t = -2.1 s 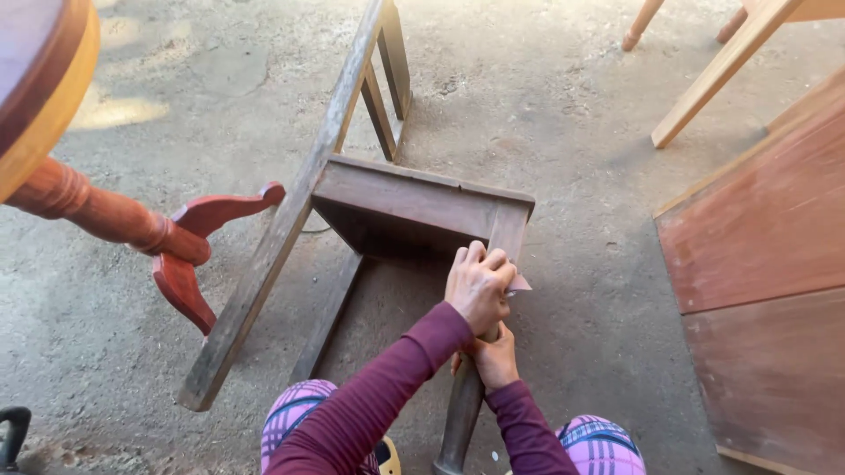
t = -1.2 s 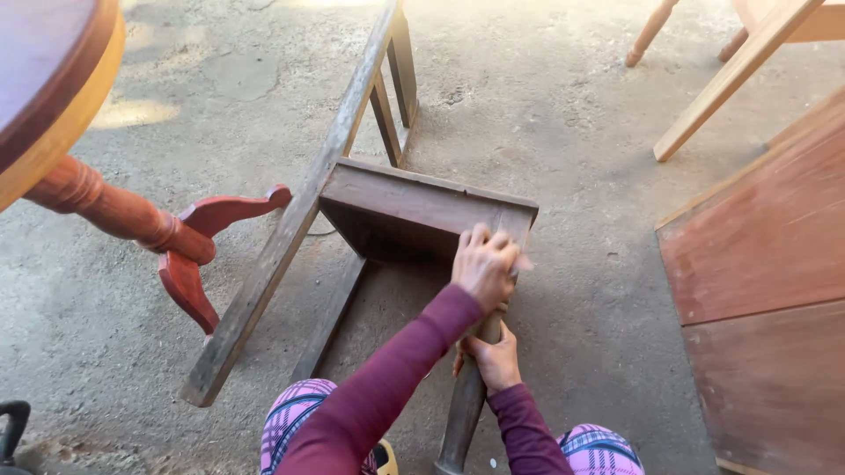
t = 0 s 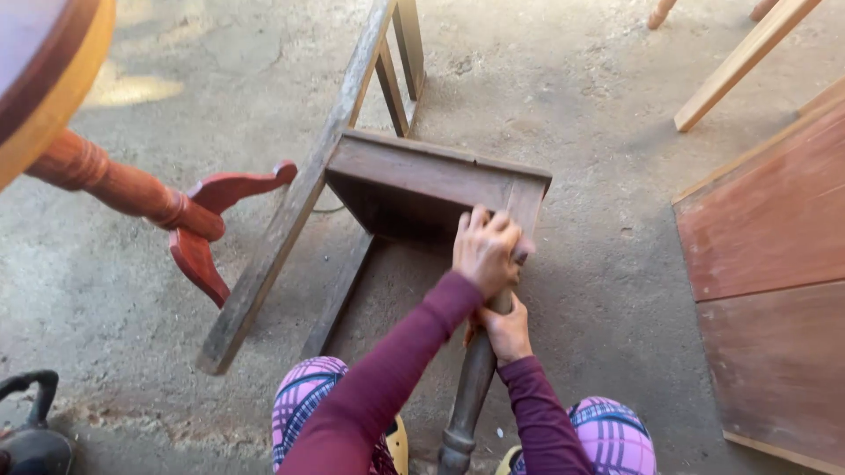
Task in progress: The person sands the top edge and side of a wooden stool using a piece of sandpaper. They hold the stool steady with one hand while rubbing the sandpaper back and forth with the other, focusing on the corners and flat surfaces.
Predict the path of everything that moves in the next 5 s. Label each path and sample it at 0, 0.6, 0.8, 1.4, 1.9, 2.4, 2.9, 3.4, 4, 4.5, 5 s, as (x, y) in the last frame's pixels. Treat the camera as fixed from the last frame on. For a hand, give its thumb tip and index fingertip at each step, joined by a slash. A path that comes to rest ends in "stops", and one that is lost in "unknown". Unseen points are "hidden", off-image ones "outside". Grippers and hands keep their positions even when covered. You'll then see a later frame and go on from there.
small piece of sandpaper: (523, 245) (535, 208) (528, 231) (517, 262) (488, 254) (477, 262) (494, 236) (499, 245) (500, 230) (502, 229) (496, 243)
left hand: (517, 253)/(512, 244) (536, 208)/(522, 209) (519, 238)/(515, 233) (508, 271)/(511, 258) (491, 259)/(498, 253) (483, 265)/(485, 254) (505, 243)/(508, 233) (508, 247)/(510, 236) (511, 232)/(512, 224) (509, 231)/(511, 224) (504, 245)/(507, 235)
right hand: (474, 304)/(480, 297) (476, 311)/(481, 299) (474, 313)/(481, 300) (471, 310)/(477, 298) (501, 311)/(511, 282) (514, 259)/(541, 235) (517, 254)/(541, 228) (524, 251)/(542, 229) (504, 277)/(545, 223) stops

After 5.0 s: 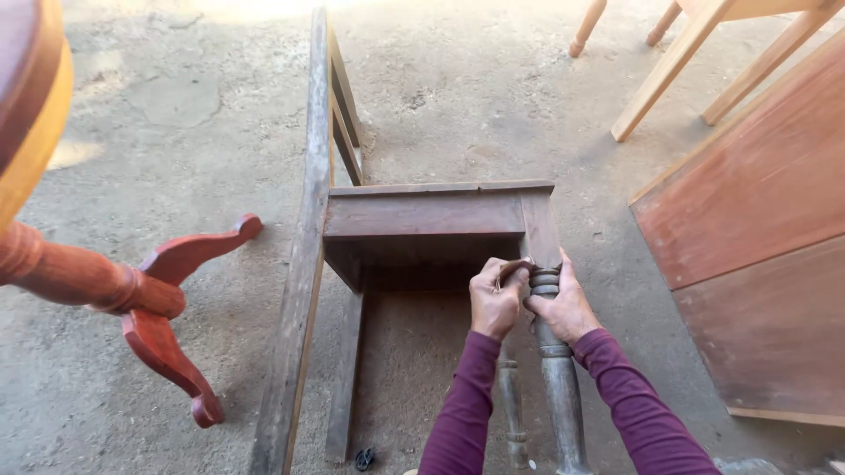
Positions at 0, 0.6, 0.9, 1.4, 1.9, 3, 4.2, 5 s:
small piece of sandpaper: (515, 268) (448, 212) (444, 219) (513, 214) (518, 241) (516, 238) (517, 243) (515, 236)
left hand: (523, 269)/(525, 258) (436, 213)/(446, 204) (431, 224)/(446, 203) (499, 224)/(506, 208) (502, 246)/(513, 233) (505, 240)/(517, 224) (506, 242)/(516, 233) (506, 235)/(513, 225)
right hand: (528, 301)/(557, 243) (523, 277)/(549, 227) (520, 279)/(549, 234) (516, 279)/(546, 247) stops

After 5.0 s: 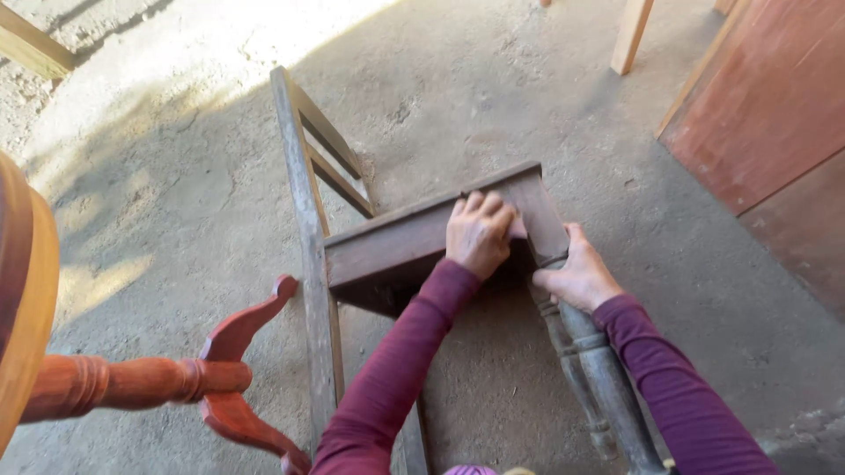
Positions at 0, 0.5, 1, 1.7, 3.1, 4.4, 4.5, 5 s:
small piece of sandpaper: (516, 227) (514, 199) (512, 221) (500, 222) (398, 253) (365, 267) (394, 256) (370, 255)
left hand: (507, 229)/(510, 217) (504, 208)/(502, 199) (500, 228)/(506, 214) (486, 228)/(498, 206) (403, 248)/(400, 237) (387, 258)/(378, 250) (411, 252)/(402, 240) (387, 251)/(369, 243)
right hand: (537, 274)/(555, 230) (539, 276)/(565, 223) (539, 277)/(558, 231) (539, 276)/(557, 231) (538, 278)/(557, 230) (539, 278)/(557, 230) (540, 279)/(558, 231) (548, 296)/(550, 284)

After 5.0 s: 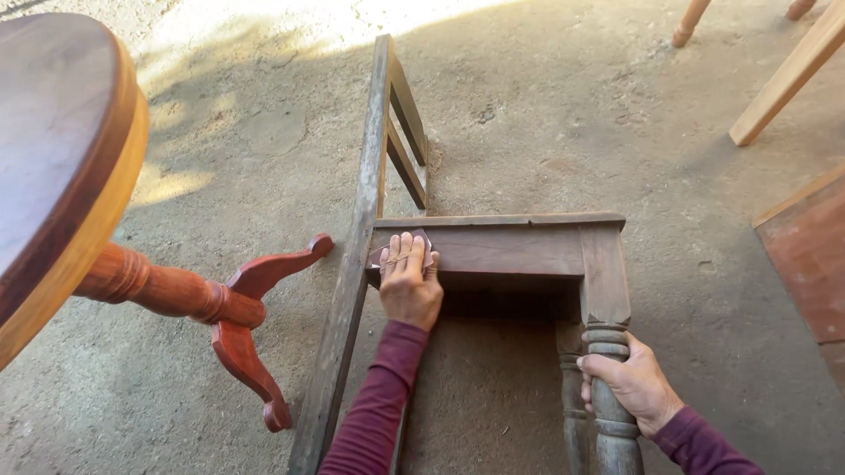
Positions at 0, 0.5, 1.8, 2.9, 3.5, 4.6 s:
small piece of sandpaper: (415, 249) (429, 256) (422, 268) (412, 256) (419, 245) (436, 255)
left hand: (432, 252)/(417, 237) (447, 259)/(440, 242) (447, 269)/(435, 253) (427, 258)/(421, 244) (428, 248)/(430, 244) (444, 259)/(450, 247)

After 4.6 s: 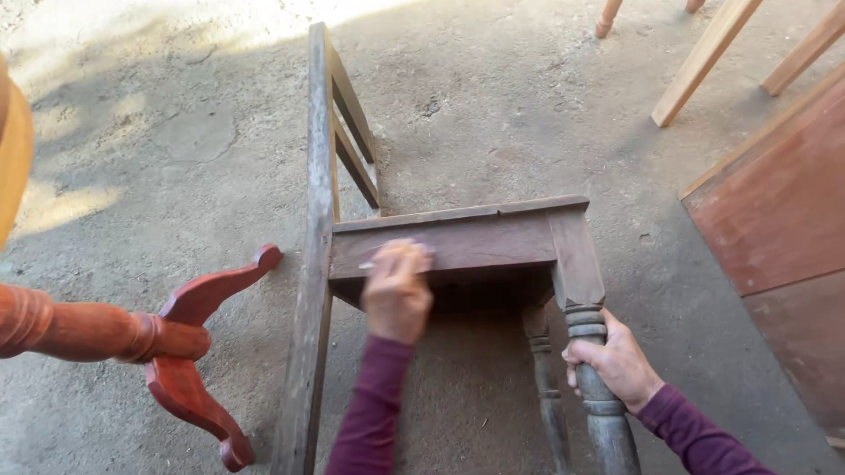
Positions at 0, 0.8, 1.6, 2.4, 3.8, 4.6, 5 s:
small piece of sandpaper: (404, 257) (559, 232) (584, 294) (434, 249) (436, 222) (381, 218) hidden
left hand: (413, 261)/(418, 248) (584, 252)/(588, 245) (600, 313)/(609, 303) (434, 247)/(429, 232) (450, 162)/(428, 192) (381, 162)/(363, 187) (461, 155)/(446, 177)
right hand: (569, 351)/(572, 329) (561, 368)/(566, 338) (569, 398)/(568, 371) (551, 317)/(585, 255) (561, 315)/(586, 260) stops

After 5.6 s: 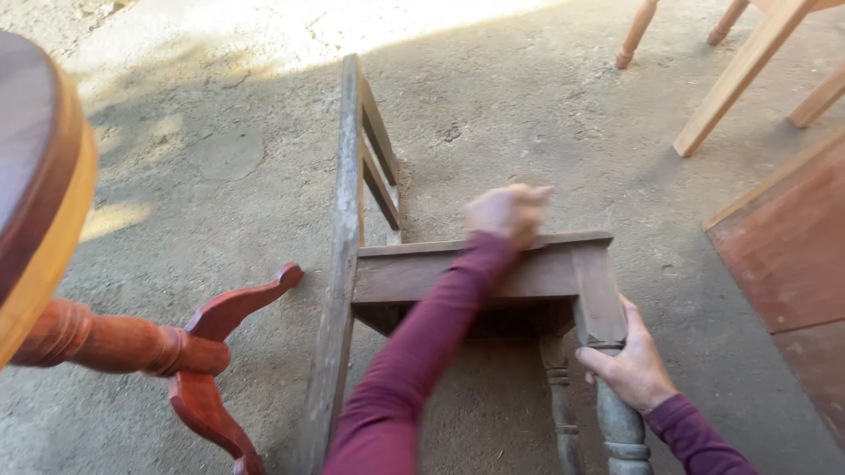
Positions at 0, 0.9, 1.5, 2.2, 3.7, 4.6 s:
left hand: (542, 195)/(546, 194) (491, 187)/(472, 211) (469, 192)/(454, 214) (544, 184)/(526, 207) (460, 191)/(451, 207) (460, 190)/(446, 217)

